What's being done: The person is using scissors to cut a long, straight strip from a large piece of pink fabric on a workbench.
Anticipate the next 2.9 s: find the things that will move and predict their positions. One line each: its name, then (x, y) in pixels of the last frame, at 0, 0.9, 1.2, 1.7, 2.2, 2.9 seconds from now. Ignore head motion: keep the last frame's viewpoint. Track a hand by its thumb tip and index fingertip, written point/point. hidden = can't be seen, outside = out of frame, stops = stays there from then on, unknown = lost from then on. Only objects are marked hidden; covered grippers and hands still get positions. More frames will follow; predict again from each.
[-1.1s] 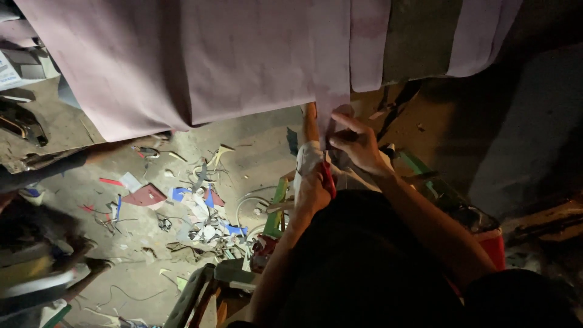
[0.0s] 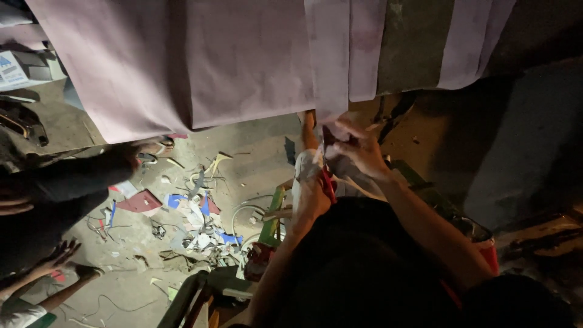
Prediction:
right hand: (335, 145)/(337, 120) (330, 144)/(333, 116) (335, 135)/(339, 112) (332, 138)/(338, 122) (335, 133)/(341, 121) (337, 139)/(333, 121)

